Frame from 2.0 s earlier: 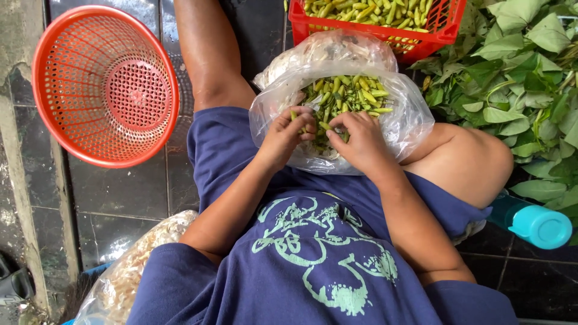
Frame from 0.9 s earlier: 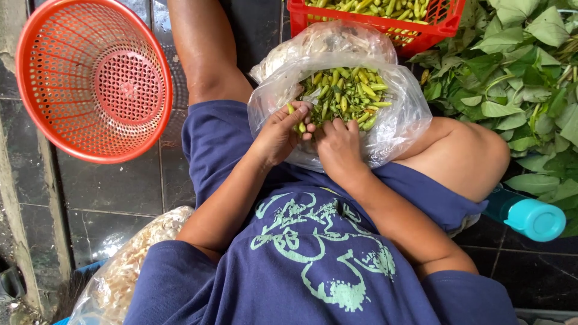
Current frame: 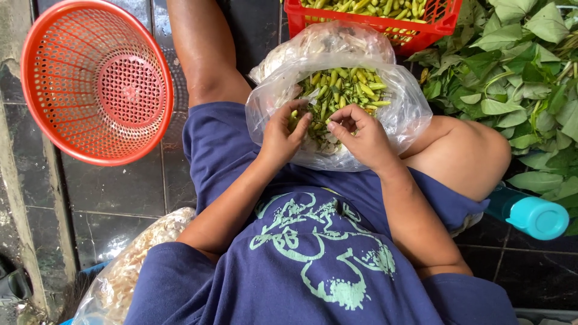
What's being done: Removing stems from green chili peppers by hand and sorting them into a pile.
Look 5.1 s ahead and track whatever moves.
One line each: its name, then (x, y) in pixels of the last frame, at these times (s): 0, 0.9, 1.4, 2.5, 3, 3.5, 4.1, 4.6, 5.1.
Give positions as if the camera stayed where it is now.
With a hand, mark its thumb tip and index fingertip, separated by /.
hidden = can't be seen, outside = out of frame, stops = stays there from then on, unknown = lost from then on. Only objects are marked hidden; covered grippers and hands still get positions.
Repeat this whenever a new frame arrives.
handful of green chili peppers: (294, 117) (290, 137) (293, 127) (289, 131) (300, 134) (296, 132) (295, 136) (299, 129) (293, 124)
left hand: (310, 119)/(308, 105) (298, 114)/(306, 123) (304, 117)/(305, 120) (296, 110)/(301, 116) (319, 142)/(317, 136) (312, 136)/(314, 132) (303, 126)/(309, 120) (321, 134)/(318, 118) (305, 113)/(308, 123)
right hand: (329, 128)/(332, 120) (321, 125)/(317, 123) (322, 132)/(324, 126) (319, 126)/(321, 125) (320, 129)/(323, 135) (342, 109)/(341, 105) (345, 141)/(345, 130) (324, 133)/(328, 128) (318, 139)/(326, 143)

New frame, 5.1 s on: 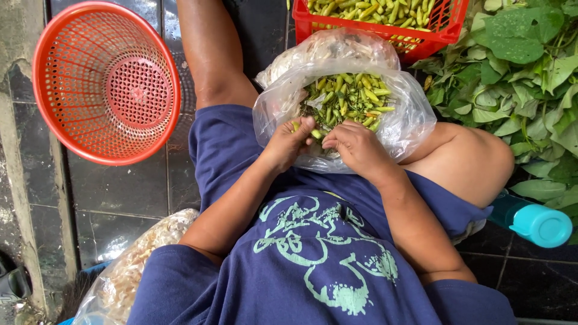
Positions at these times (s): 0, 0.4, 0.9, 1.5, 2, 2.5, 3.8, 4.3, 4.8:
handful of green chili peppers: (299, 127) (297, 132) (297, 132) (304, 132) (309, 138) (307, 147) (298, 130) (301, 138) (297, 135)
left hand: (311, 117)/(314, 127) (300, 110)/(307, 115) (302, 111)/(308, 115) (322, 129)/(324, 127) (330, 143)/(327, 129) (330, 147)/(328, 141) (320, 129)/(318, 125) (310, 120)/(311, 129) (306, 117)/(305, 115)
right hand: (324, 143)/(331, 146) (327, 132)/(326, 131) (332, 145)/(333, 133) (324, 136)/(331, 133) (330, 127)/(336, 133) (332, 129)/(336, 138) (323, 131)/(324, 132) (330, 133)/(330, 136) (338, 142)/(339, 140)

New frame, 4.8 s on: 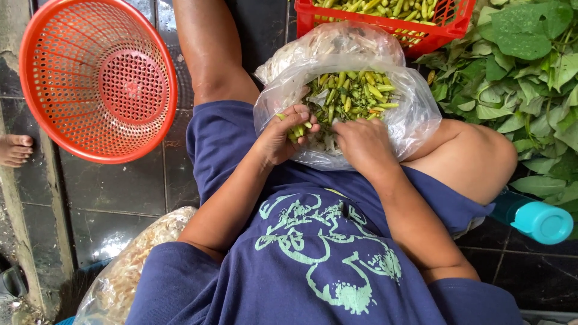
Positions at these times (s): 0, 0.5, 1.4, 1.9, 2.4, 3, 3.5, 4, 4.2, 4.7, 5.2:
handful of green chili peppers: (296, 131) (298, 129) (307, 130) (312, 133) (294, 123) (297, 132) (310, 134) (297, 132) (296, 127) (305, 119) (312, 142)
left hand: (305, 112)/(304, 111) (306, 114)/(307, 108) (331, 137)/(325, 130) (333, 140)/(329, 131) (317, 121)/(319, 110) (303, 118)/(305, 111) (331, 144)/(329, 132) (308, 115)/(312, 112) (302, 107)/(306, 107) (312, 102)/(315, 98) outside
right hand: (337, 138)/(338, 136) (337, 130)/(340, 128) (333, 124)/(335, 133) (333, 126)/(334, 132) (352, 107)/(352, 100) (324, 143)/(329, 135) (332, 131)/(333, 131) (344, 132)/(346, 127) (344, 135)/(345, 130) outside outside

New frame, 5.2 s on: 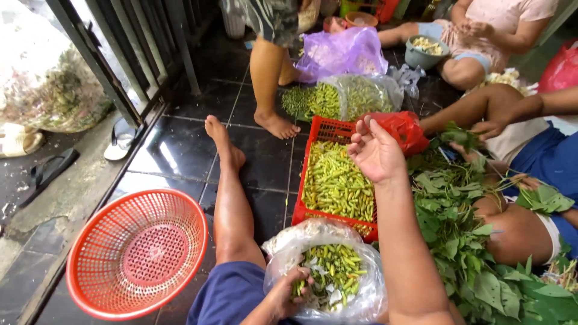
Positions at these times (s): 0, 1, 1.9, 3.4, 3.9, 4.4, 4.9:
handful of green chili peppers: (299, 287) (296, 287) (303, 246) hidden hidden hidden hidden
left hand: (214, 119)/(222, 126) (210, 111)/(220, 117) (222, 119)/(227, 121) (354, 267)/(354, 260) (329, 263)/(337, 252) (327, 258)/(326, 254) (331, 256)/(330, 256)
right hand: (374, 121)/(368, 118) (363, 146)/(360, 141) (418, 198)/(415, 192) (402, 194)/(396, 190) (412, 200)/(405, 195) (352, 251)/(349, 248) (344, 259)/(348, 254)

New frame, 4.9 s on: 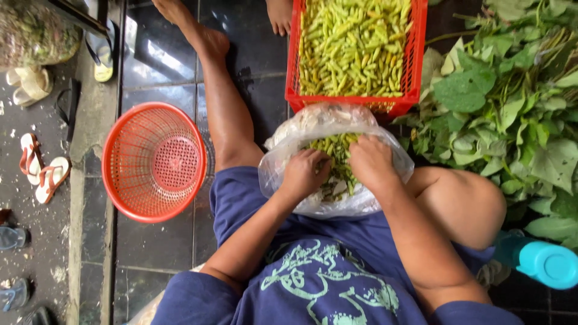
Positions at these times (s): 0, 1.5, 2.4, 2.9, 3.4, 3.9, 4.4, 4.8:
left hand: (328, 163)/(327, 163) (322, 158)/(332, 151) (311, 156)/(315, 144) (317, 158)/(322, 151) (320, 156)/(322, 154) (320, 156)/(320, 152) (319, 156)/(320, 153) (319, 151)/(322, 152)
right hand: (349, 161)/(355, 155) (333, 163)/(333, 167) (331, 166)/(336, 154) (337, 162)/(341, 151) (353, 150)/(350, 139) (336, 163)/(334, 152) (332, 153)/(334, 147) (322, 161)/(328, 156)

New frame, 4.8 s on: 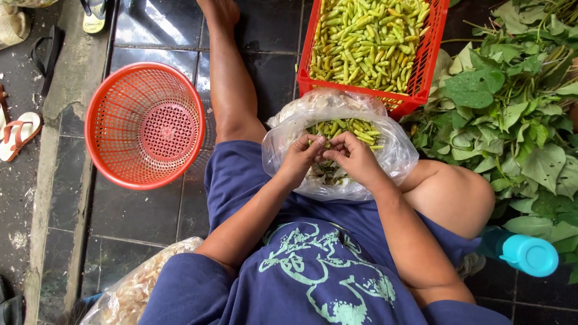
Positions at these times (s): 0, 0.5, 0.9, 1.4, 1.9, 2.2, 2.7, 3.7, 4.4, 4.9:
small bunch of green chili peppers: (314, 142) (321, 151) (305, 158) (305, 157) (306, 156) (306, 155) (304, 149) (318, 161) (293, 153) (301, 154)
left hand: (323, 140)/(325, 141) (320, 138)/(323, 147) (303, 135)/(307, 136) (308, 170)/(299, 165) (307, 158)/(308, 157) (311, 145)/(314, 146) (315, 152)/(316, 150) (330, 164)/(331, 160) (294, 147)/(298, 146) (317, 157)/(316, 154)
right hand: (325, 151)/(331, 146) (331, 149)/(335, 154) (332, 138)/(336, 132) (326, 147)/(333, 145) (325, 162)/(336, 154) (327, 157)/(335, 150) (333, 156)/(342, 152) (334, 150)/(336, 160) (314, 158)/(316, 155) (320, 159)/(324, 159)

